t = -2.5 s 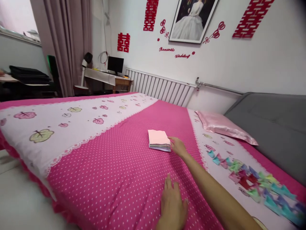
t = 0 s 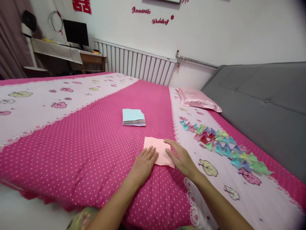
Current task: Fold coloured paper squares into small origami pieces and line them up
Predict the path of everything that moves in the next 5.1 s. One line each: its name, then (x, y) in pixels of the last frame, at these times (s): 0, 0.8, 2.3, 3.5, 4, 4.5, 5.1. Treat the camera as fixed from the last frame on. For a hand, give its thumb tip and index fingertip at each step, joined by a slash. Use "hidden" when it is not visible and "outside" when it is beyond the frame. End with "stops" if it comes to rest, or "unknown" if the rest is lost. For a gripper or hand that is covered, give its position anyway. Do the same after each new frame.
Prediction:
pink paper square: (159, 151) (158, 151) (157, 152) (156, 149) (151, 157) (156, 155) (160, 153)
left hand: (153, 160)/(158, 154) (151, 164)/(157, 154) (154, 149)/(151, 140) (140, 141)/(139, 139) (134, 139)/(135, 140) (139, 139)/(141, 141) (162, 152)/(164, 141)
right hand: (166, 150)/(162, 142) (161, 151)/(165, 142) (159, 152)/(163, 142) (164, 153)/(162, 148) (168, 149)/(168, 146) (170, 154)/(168, 147) (159, 151)/(161, 138)

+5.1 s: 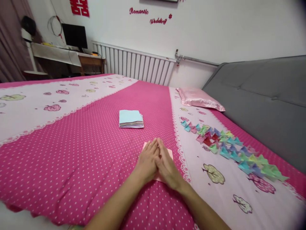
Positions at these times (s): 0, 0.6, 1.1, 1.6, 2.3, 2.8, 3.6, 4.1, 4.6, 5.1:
pink paper square: (158, 160) (158, 160) (155, 164) (159, 164) (158, 163) (160, 154) (160, 152) (156, 149) (162, 155) (170, 152)
left hand: (160, 158)/(163, 146) (158, 162)/(158, 151) (145, 154)/(143, 145) (141, 146)/(146, 150) (151, 159)/(151, 154) (153, 159)/(152, 149) (154, 158)/(156, 157) (149, 154)/(149, 151) (142, 147)/(142, 143) (149, 150)/(158, 156)
right hand: (157, 158)/(159, 142) (154, 161)/(158, 149) (159, 162)/(168, 149) (174, 153)/(176, 147) (169, 163)/(165, 155) (169, 159)/(168, 150) (168, 161)/(165, 158) (175, 155)/(173, 153) (181, 151)/(181, 151) (178, 159)/(179, 156)

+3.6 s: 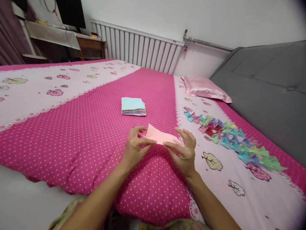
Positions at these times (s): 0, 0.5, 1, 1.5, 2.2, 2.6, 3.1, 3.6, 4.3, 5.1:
pink paper square: (160, 137) (156, 134) (162, 141) (170, 137) (153, 144) (158, 150) (161, 140) (164, 140) (165, 154) (161, 157)
left hand: (153, 142)/(156, 141) (149, 138)/(149, 136) (143, 131)/(143, 128) (149, 134)/(158, 141) (149, 139)/(154, 137) (153, 143)/(157, 141) (154, 144)/(160, 143) (163, 151)/(166, 148) (165, 157)/(165, 166) (162, 148)/(162, 152)
right hand: (167, 145)/(165, 143) (175, 141)/(173, 139) (181, 137)/(181, 137) (178, 144)/(179, 141) (162, 156)/(155, 153) (160, 153)/(159, 149) (165, 148)/(162, 146) (165, 147)/(165, 141) (165, 147)/(167, 138) (165, 147)/(166, 151)

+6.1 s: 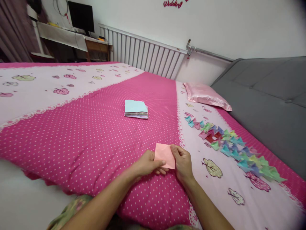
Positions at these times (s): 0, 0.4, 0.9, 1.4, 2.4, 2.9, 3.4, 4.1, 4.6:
pink paper square: (165, 156) (164, 153) (169, 147) (154, 154) (154, 151) (155, 152) (157, 154) (163, 153) (165, 163)
left hand: (170, 162)/(170, 167) (168, 159)/(168, 165) (164, 151)/(164, 147) (144, 138)/(163, 138) (140, 135)/(159, 135) (144, 137)/(159, 137) (149, 139)/(158, 137) (167, 152)/(167, 142) (168, 162)/(170, 167)
right hand: (172, 146)/(170, 152) (164, 154)/(163, 153) (172, 147)/(169, 149) (149, 178)/(149, 150) (156, 165)/(157, 144) (159, 162)/(159, 145) (157, 164)/(157, 146) (170, 150)/(174, 141) (173, 148)/(181, 137)

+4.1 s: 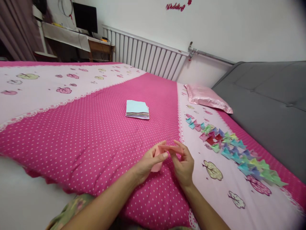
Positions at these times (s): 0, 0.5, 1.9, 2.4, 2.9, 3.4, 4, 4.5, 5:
pink paper square: (164, 154) (166, 164) (155, 143) (156, 139) (157, 142) (158, 140) (163, 145) (165, 140) (166, 137)
left hand: (168, 153)/(168, 142) (169, 163)/(171, 168) (153, 140)/(161, 137) (156, 141)/(166, 142) (166, 151)/(170, 149) (160, 144)/(164, 152) (165, 150)/(163, 154) (161, 144)/(157, 154) (156, 144)/(163, 141)
right hand: (171, 151)/(175, 142) (174, 149)/(182, 138) (163, 156)/(160, 150) (168, 151)/(167, 151) (167, 151)/(173, 147) (166, 152)/(168, 145) (168, 151)/(168, 155) (168, 150)/(169, 150) (169, 150)/(175, 138)

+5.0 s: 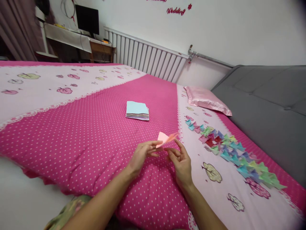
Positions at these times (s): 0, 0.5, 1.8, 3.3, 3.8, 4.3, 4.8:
pink paper square: (166, 139) (162, 144) (163, 145) (167, 151) (165, 152) (163, 154) (165, 159)
left hand: (156, 145)/(163, 143) (158, 142)/(155, 135) (162, 146)/(164, 155) (163, 150)/(160, 155) (159, 148)/(160, 149) (160, 148)/(161, 152) (160, 150)/(160, 154)
right hand: (169, 151)/(175, 139) (165, 156)/(165, 145) (171, 151)/(176, 153) (168, 151)/(168, 157) (168, 153)/(170, 164) (171, 154)/(166, 150) (175, 152)/(170, 149)

